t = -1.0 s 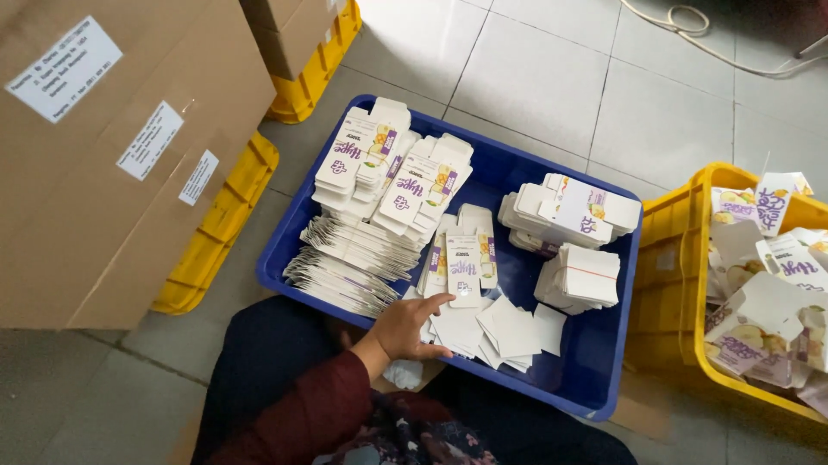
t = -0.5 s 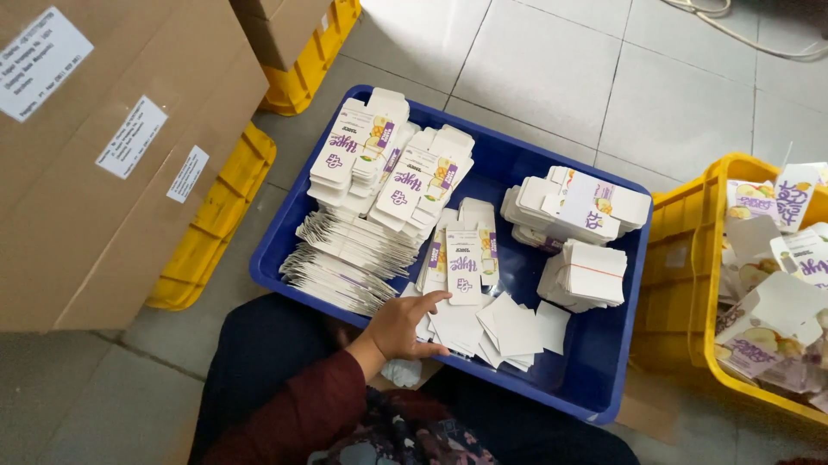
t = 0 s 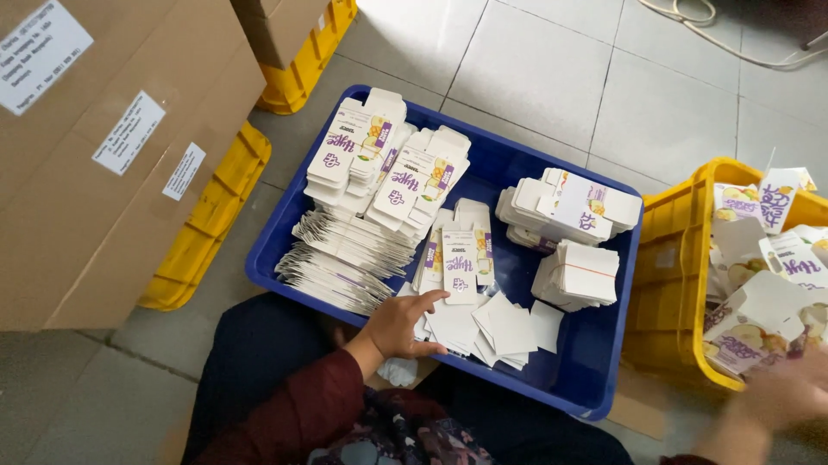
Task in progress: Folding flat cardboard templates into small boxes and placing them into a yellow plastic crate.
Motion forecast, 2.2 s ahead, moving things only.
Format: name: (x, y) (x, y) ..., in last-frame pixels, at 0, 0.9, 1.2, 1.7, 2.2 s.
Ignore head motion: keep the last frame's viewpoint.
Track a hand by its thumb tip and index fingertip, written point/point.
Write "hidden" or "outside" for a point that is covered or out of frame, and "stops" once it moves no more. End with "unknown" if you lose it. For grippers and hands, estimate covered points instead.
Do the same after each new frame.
white and purple Hype carton: (459, 265) (479, 255) (479, 301) (441, 388) (443, 440)
left hand: (449, 355)/(448, 292) (445, 344)/(443, 290) (444, 349)/(450, 288) (439, 371)/(439, 311) (453, 427)/(454, 382)
right hand: (787, 331)/(798, 333) (461, 274)/(510, 238) (458, 322)/(506, 277) (452, 397)/(498, 326) (473, 407)/(493, 381)

